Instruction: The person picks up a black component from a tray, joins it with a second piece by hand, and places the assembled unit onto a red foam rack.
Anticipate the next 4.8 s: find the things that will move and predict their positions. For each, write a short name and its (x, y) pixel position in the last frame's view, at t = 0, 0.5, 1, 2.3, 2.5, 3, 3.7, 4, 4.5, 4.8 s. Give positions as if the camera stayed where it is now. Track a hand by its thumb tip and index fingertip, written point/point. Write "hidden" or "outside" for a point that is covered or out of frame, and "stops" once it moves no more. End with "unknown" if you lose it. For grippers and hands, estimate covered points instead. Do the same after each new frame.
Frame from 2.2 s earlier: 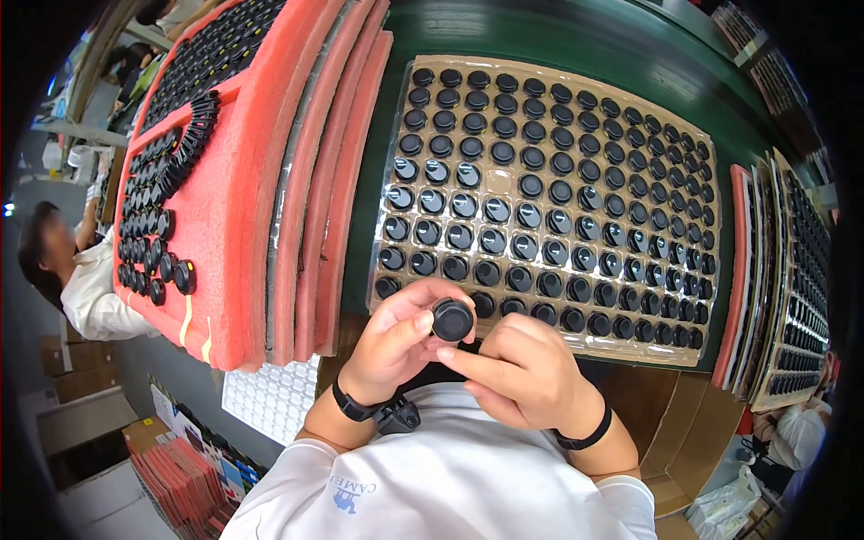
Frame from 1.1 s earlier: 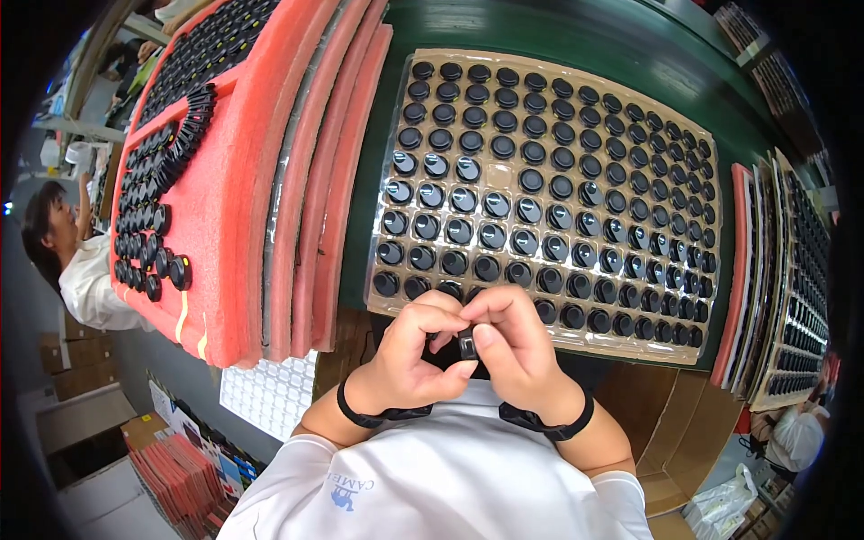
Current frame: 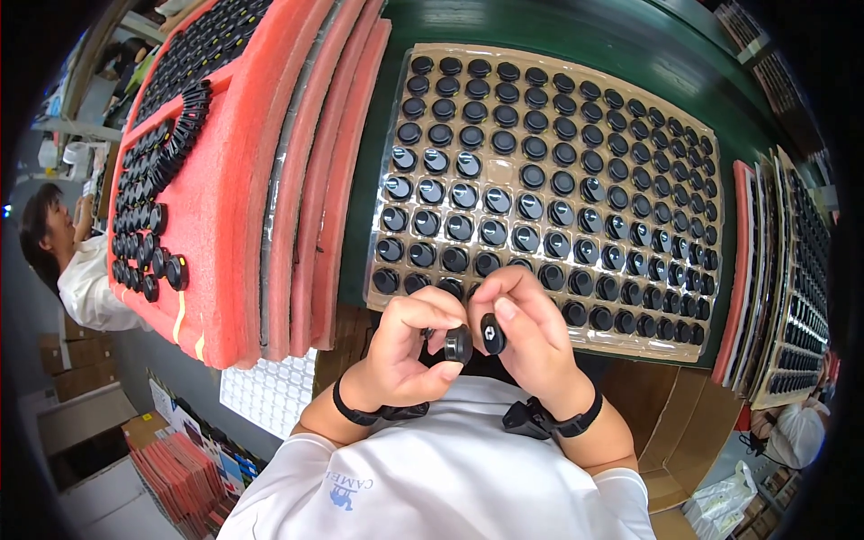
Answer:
round black base: (458, 344) (455, 331) (485, 209) (501, 170) stops
oval black logo cap: (491, 333) (472, 331) (493, 205) (501, 168) stops
round black base: (532, 177) (532, 177) (532, 177) (532, 177) (532, 177) (535, 175) (470, 322) (469, 321) (475, 319) (479, 323)
oval black logo cap: (427, 332) (427, 323) (408, 303) hidden hidden hidden (486, 325) (521, 322) (523, 322) (493, 320)
left hand: (462, 372)/(449, 321) (460, 361)/(448, 308) (377, 289)/(435, 274) (374, 259)/(450, 244) (371, 284)/(426, 249) (389, 307)/(428, 283) (469, 346)/(477, 294) (451, 326)/(479, 292) (466, 340)/(477, 295) (484, 355)/(477, 305)
right hand: (503, 307)/(474, 298) (473, 347)/(476, 314) (502, 225)/(508, 203) (455, 280)/(447, 263) (533, 183)/(535, 170) (544, 175)/(550, 162) (491, 341)/(490, 309) (536, 324)/(509, 299) (535, 321)/(515, 298) (497, 333)/(501, 298)

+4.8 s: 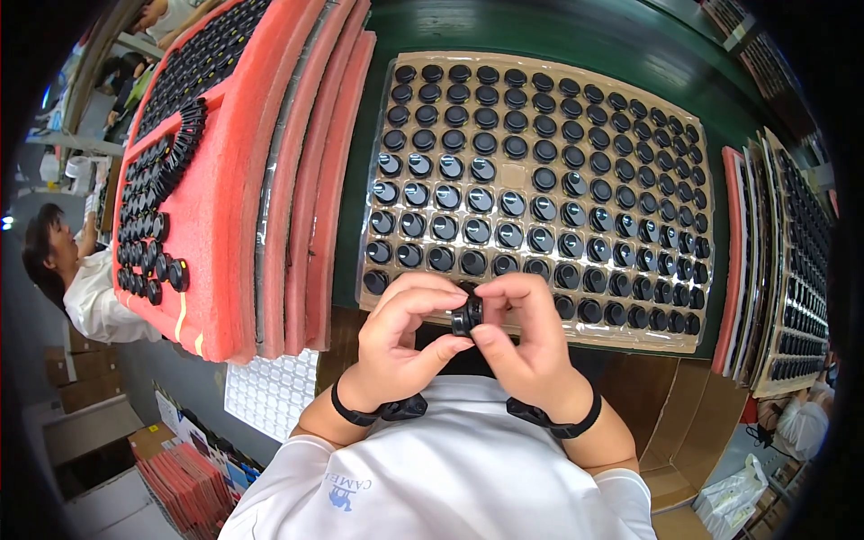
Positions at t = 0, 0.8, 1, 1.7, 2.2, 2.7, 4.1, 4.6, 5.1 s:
round black base: (462, 317) (458, 326) (456, 327) (448, 320) (491, 217) (512, 177) (502, 182) stops
oval black logo cap: (475, 313) (472, 323) (470, 324) (462, 320) (505, 214) (516, 173) (500, 180) stops
stack of black oval caps: (185, 147) (185, 147) (185, 147) (185, 147) (185, 147) (185, 147) (186, 146) (217, 119) (142, 174)
left hand: (468, 348)/(458, 299) (465, 357)/(454, 306) (463, 359)/(454, 308) (454, 354)/(446, 295) (430, 321)/(434, 269) (414, 317)/(421, 279) (152, 188)/(146, 173) (218, 140)/(200, 136) (109, 138)/(133, 151)
right hand: (480, 326)/(482, 292) (496, 312)/(479, 294) (486, 318)/(472, 296) (466, 340)/(472, 304) (514, 230)/(515, 207) (518, 179)/(528, 163) (548, 342)/(538, 336) (547, 351)/(540, 340) (543, 342)/(534, 337)

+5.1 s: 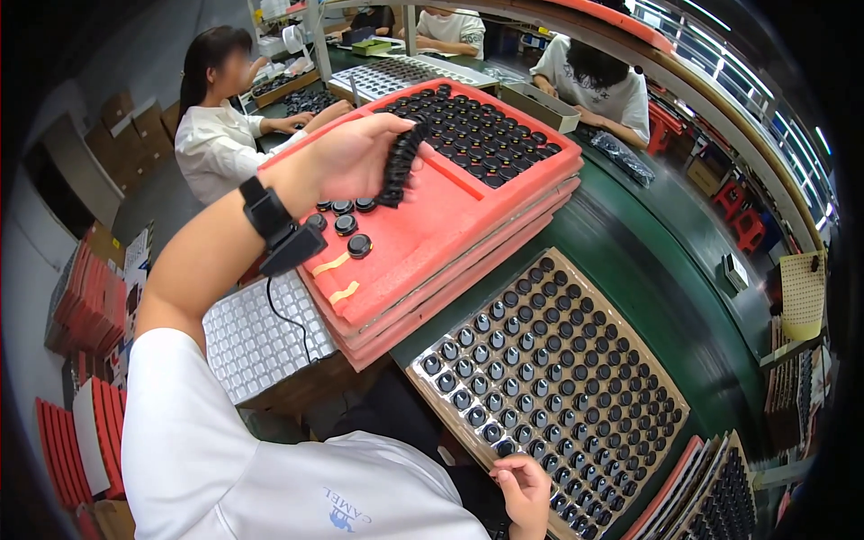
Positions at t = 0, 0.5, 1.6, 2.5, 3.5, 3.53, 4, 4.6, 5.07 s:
stack of black oval caps: (400, 165) (422, 321) (468, 384) (471, 376) (469, 395) (470, 395) (470, 401) (473, 407) (464, 395)
left hand: (422, 129)/(424, 157) (424, 266)/(444, 305) (467, 345)/(483, 363) (477, 401)/(505, 358) (480, 427)/(494, 380) (480, 428)/(494, 381) (478, 439)/(494, 392) (474, 446)/(500, 392) (469, 443)/(487, 389)
right hand: (501, 471)/(498, 465) (482, 456)/(482, 451) (474, 424)/(488, 417) (473, 427)/(477, 427) (470, 437)/(497, 422) (472, 439)/(497, 422) (482, 437)/(493, 413) (488, 436)/(503, 413) (472, 432)/(501, 422)

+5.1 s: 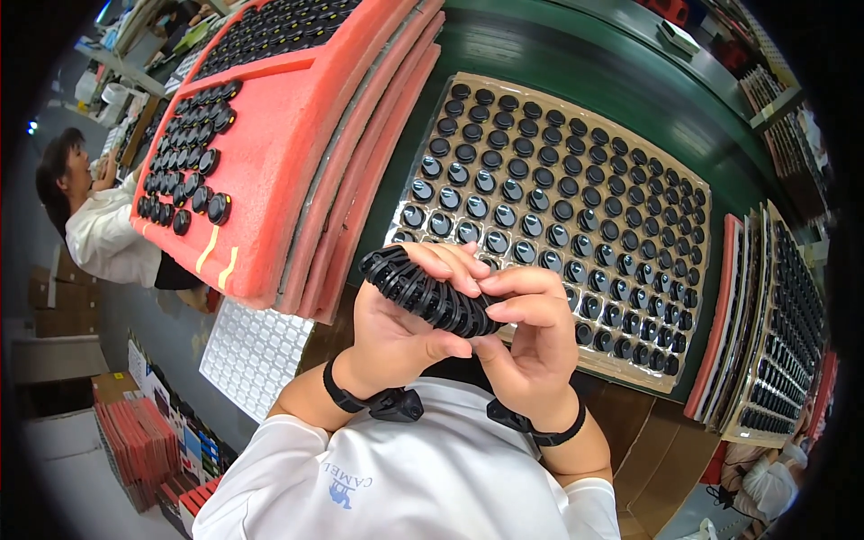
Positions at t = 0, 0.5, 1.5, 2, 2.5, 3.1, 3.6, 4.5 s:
stack of black oval caps: (428, 294) (442, 277) (439, 285) (457, 285) (449, 344) (445, 350) (452, 338) (435, 315)
left hand: (463, 361)/(447, 273) (455, 314)/(436, 272) (471, 302)/(461, 263) (466, 326)/(474, 247) (459, 374)/(485, 340) (464, 384)/(481, 356) (436, 318)/(480, 343) (420, 305)/(456, 317)
right hand: (469, 333)/(493, 307) (486, 320)/(498, 279) (475, 304)/(445, 288) (493, 306)/(500, 270) (458, 359)/(468, 321) (461, 370)/(470, 329) (456, 368)/(479, 312) (443, 378)/(439, 346)

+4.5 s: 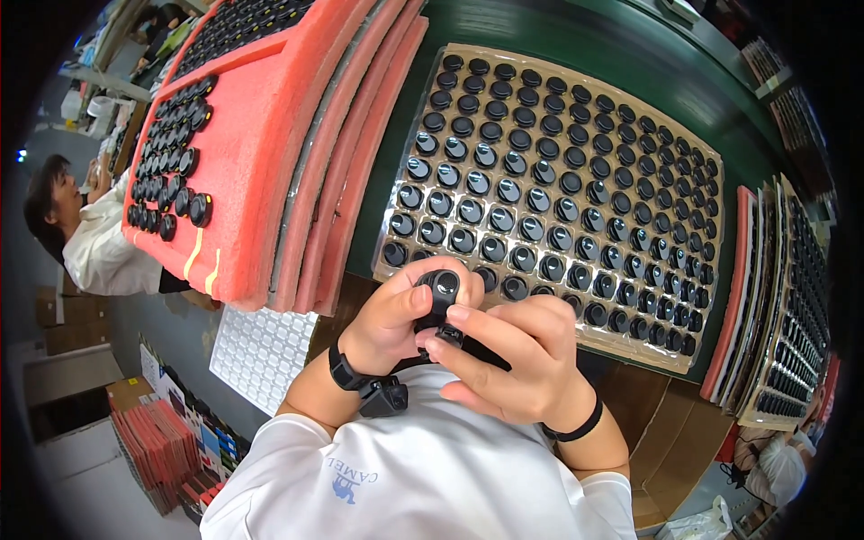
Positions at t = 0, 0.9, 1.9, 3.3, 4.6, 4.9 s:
stack of black oval caps: (437, 305) (397, 278) (393, 272) (467, 280) (456, 318) (458, 315)
round black base: (571, 182) (571, 182) (572, 181) (516, 307) (514, 325) (511, 320)
oval black logo cap: hidden (561, 296) (589, 188) (561, 309) (546, 326) (531, 315)
left hand: (419, 296)/(461, 305) (389, 264)/(430, 244) (412, 296)/(428, 297) (499, 322)/(513, 286) (497, 353)/(508, 302) (495, 349)/(505, 296)
right hand: (450, 372)/(442, 341) (561, 325)/(564, 298) (583, 193)/(589, 176) (579, 308)/(544, 283) (559, 306)/(536, 287) (551, 312)/(534, 284)

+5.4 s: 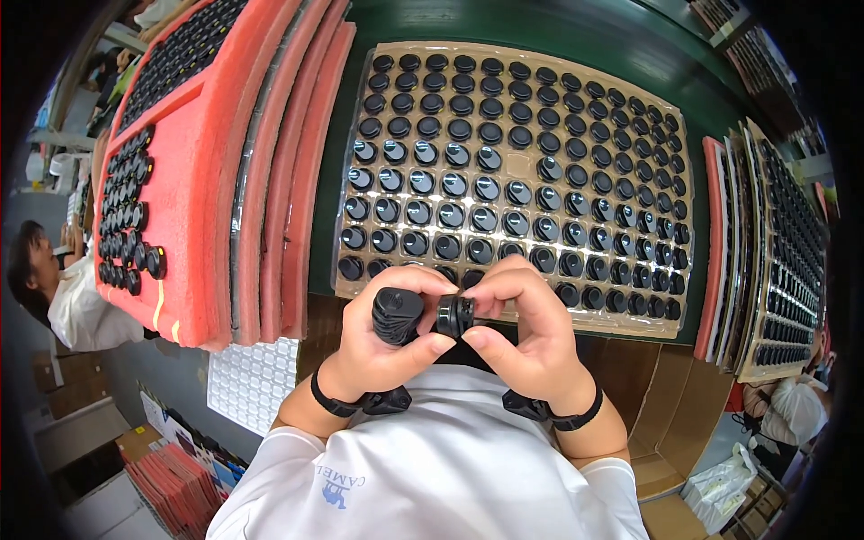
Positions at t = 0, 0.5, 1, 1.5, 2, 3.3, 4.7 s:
stack of black oval caps: (397, 316) (398, 297) (398, 309) (423, 308) (416, 313) (391, 293) (406, 324)
round black base: (450, 316) (479, 248) (524, 167) (517, 162) stops
oval black logo cap: (466, 315) (489, 247) (525, 161) (517, 161) stops
round black base: (576, 175) (576, 175) (576, 175) (576, 175) (576, 175) (445, 310) (458, 323)
oval black logo cap: hidden hidden hidden hidden (581, 179) (492, 302) (473, 319)
left hand: (449, 345)/(442, 287) (428, 323)/(442, 285) (367, 274)/(430, 324) (402, 275)/(446, 320) (405, 279)/(443, 324) (428, 323)/(451, 287) (460, 341)/(454, 291)
right hand: (465, 341)/(472, 297) (502, 263)/(504, 233) (530, 167)/(544, 156) (462, 268)/(464, 240) (577, 198)/(584, 181) (489, 316)/(478, 282) (486, 307)/(471, 285)

